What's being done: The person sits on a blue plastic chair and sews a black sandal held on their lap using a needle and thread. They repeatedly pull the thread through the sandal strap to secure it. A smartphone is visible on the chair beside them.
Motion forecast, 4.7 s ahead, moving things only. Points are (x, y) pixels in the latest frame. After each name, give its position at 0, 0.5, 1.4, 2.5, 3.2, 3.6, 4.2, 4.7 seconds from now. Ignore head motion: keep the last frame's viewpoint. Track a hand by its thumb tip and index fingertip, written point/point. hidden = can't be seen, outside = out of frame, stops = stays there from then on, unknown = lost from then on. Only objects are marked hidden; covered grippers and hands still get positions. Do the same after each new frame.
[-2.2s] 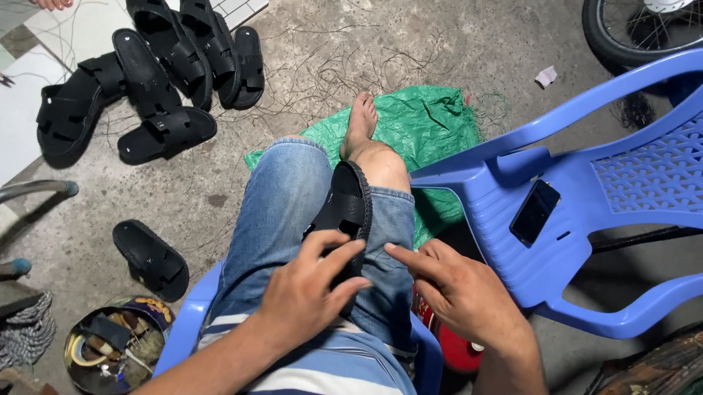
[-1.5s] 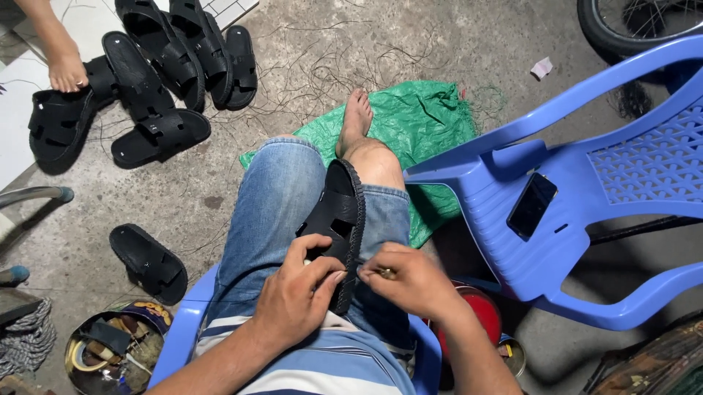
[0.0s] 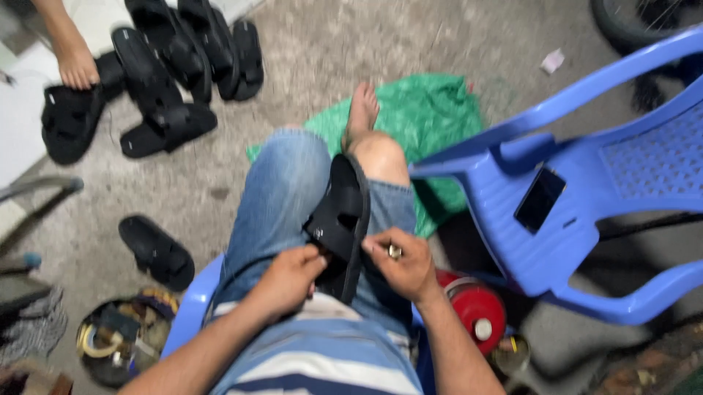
sewing awl: (392, 251) (417, 302) hidden hidden hidden hidden hidden (393, 256)
left hand: (322, 259)/(324, 273) (179, 242)/(190, 262) (343, 258)/(343, 255) (303, 279)/(310, 280) (343, 273)/(354, 268) (338, 253)/(323, 253) (318, 261)/(307, 255) (350, 252)/(353, 245)
right hand: (367, 242)/(367, 240) (391, 309)/(383, 286) (391, 255)/(362, 235) (371, 255)/(359, 238) (374, 254)/(363, 236) (367, 253)/(360, 236) (427, 264)/(398, 236) (371, 259)/(364, 243)

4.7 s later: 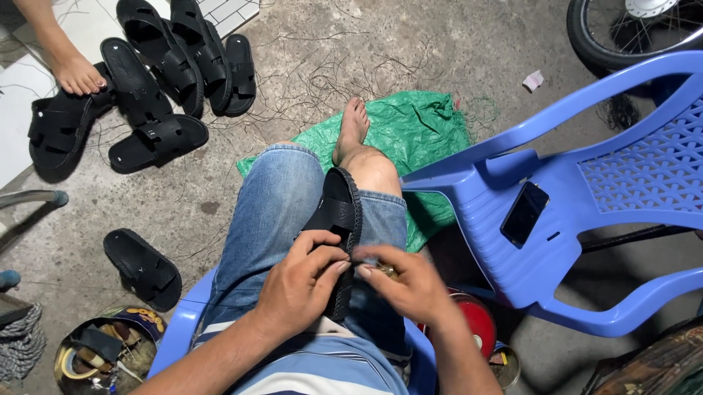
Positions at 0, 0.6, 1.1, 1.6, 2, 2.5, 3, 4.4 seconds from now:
black slide sandal: (337, 227) (332, 233) (337, 241) stops
sewing awl: (383, 269) (606, 268) (390, 262) (388, 257) (385, 261) hidden hidden hidden
left hand: (342, 266)/(345, 259) (322, 288)/(335, 276) (312, 283)/(313, 266) (306, 290)/(316, 277) (318, 278)/(329, 285) (209, 269)/(201, 247) (332, 280)/(333, 265) (317, 273)/(319, 267)
right hand: (362, 273)/(355, 256) (666, 238)/(657, 242) (374, 257)/(375, 257) (368, 257)/(366, 256) (359, 258)/(358, 256) (390, 272)/(371, 249) (381, 267)/(351, 252) (361, 263)/(351, 250)

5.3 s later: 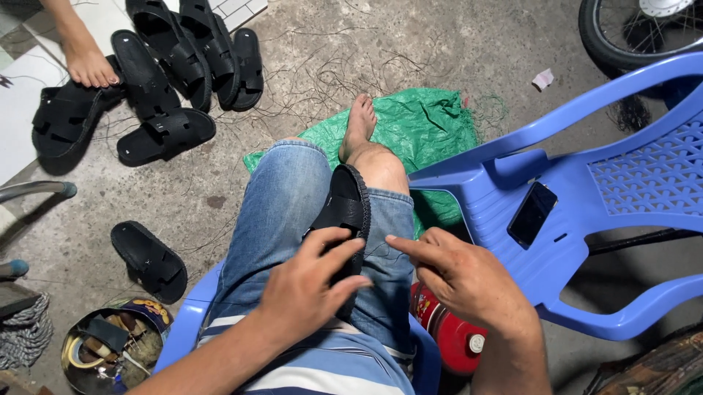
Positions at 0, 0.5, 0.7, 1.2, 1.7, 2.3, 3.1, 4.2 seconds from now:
sewing awl: hidden (407, 253) (381, 260) (546, 240) (393, 249) (401, 259) hidden hidden
left hand: (367, 284)/(359, 243) (348, 260)/(352, 254) (349, 274)/(351, 267) (332, 285)/(335, 266) (312, 318)/(326, 318) (330, 279)/(337, 263) (186, 260)/(172, 233) (347, 266)/(347, 269)
right hand: (422, 269)/(389, 238) (381, 244)/(397, 262) (372, 266)/(372, 255) (527, 221)/(541, 209) (371, 247)/(367, 243) (376, 253)/(372, 250) (477, 265)/(466, 245) (390, 263)/(363, 244)

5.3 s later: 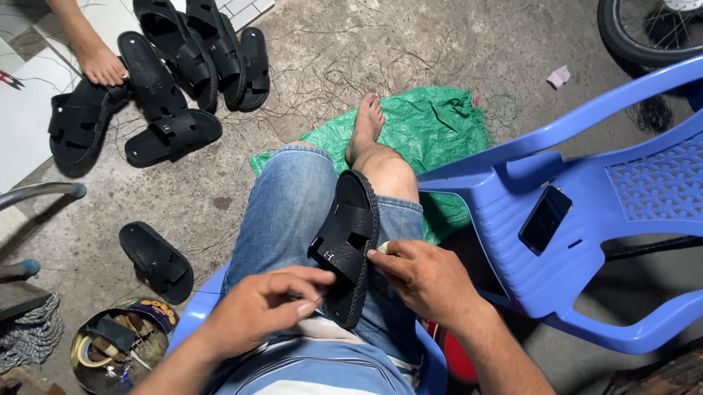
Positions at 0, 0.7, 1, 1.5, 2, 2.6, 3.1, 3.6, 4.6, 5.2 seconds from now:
black slide sandal: (347, 244) (346, 243) (342, 245) (349, 230) (344, 237) (341, 245) (340, 243) (338, 247) (344, 236) (330, 238)
sewing awl: hidden hidden hidden (425, 284) (412, 278) (398, 271) (397, 263) (398, 268) (359, 256) (391, 208)
left hand: (312, 308)/(316, 306) (342, 277)/(327, 276) (329, 280)/(320, 282) (362, 272)/(367, 263) (343, 293)/(347, 282) (317, 293)/(318, 277) (293, 284)/(311, 290) (327, 282)/(330, 295) (155, 153)/(120, 131) (315, 239)/(318, 213)
right hand: (384, 269)/(369, 254) (378, 271)/(366, 255) (430, 279)/(396, 246) (398, 294)/(394, 233) (444, 247)/(449, 247) (380, 267)/(378, 260) (377, 264)/(380, 265) (372, 264)/(373, 264) (346, 263)/(349, 255) (364, 194)/(368, 207)

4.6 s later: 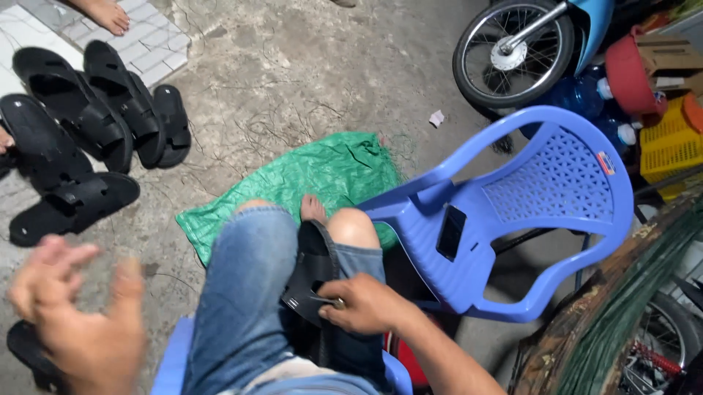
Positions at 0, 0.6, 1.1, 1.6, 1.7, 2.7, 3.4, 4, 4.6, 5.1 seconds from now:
black slide sandal: (311, 283) (301, 291) (319, 299) (319, 299) (323, 292) (309, 297) (313, 294) (318, 293) (334, 287) (325, 292)
sewing awl: (335, 302) (355, 256) (471, 237) (387, 285) (387, 286) hidden hidden hidden (404, 268) (374, 256)
black smartphone: (450, 232) (450, 232) (450, 232) (450, 232) (450, 232) (472, 215) (475, 216) (471, 221) stops
left hand: (132, 265)/(89, 253) (300, 301)/(296, 276) (11, 331)/(48, 327) (326, 333)/(318, 302) (343, 332)/(334, 300) (338, 331)/(327, 305) (334, 332)/(324, 308) (236, 225)/(242, 233) (283, 203)/(277, 217) (312, 212)/(291, 219)
right hand: (326, 311)/(325, 304) (330, 250)/(335, 259) (443, 226)/(430, 208) (397, 295)/(382, 277) (396, 296)/(381, 279) (458, 220)/(491, 216) (462, 219)/(494, 211) (452, 226)/(477, 222) (382, 274)/(389, 243) (354, 261)/(351, 239)

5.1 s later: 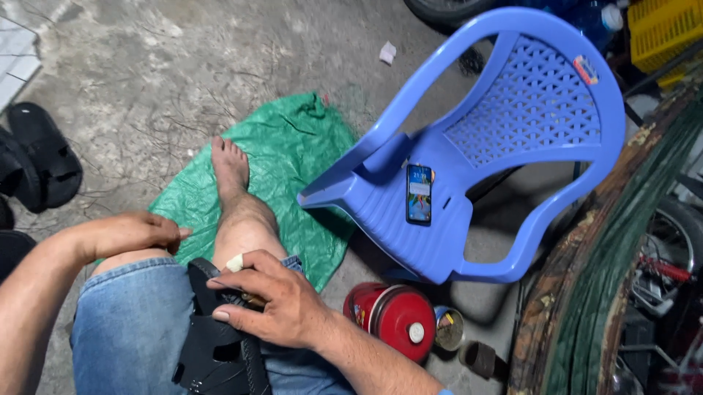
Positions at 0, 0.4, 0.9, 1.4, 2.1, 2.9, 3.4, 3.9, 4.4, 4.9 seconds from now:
sewing awl: (250, 300) (245, 311) (260, 295) (258, 336) hidden hidden hidden hidden hidden hidden
left hand: (195, 235)/(165, 251) (186, 245)/(165, 259) (181, 387)/(163, 367) (230, 394)/(217, 364) (231, 384)/(229, 367) (234, 383)/(234, 368) outside (209, 374)/(202, 357) (201, 379)/(191, 362) (214, 382)/(227, 358)
right hand: (219, 316)/(211, 285) (215, 326)/(208, 295) (268, 309)/(250, 285) (268, 361)/(234, 346) (279, 349)/(242, 349) (261, 359)/(239, 351) (258, 373)/(233, 357) (251, 373)/(233, 356) (254, 374)/(228, 360) (279, 380)/(247, 354)

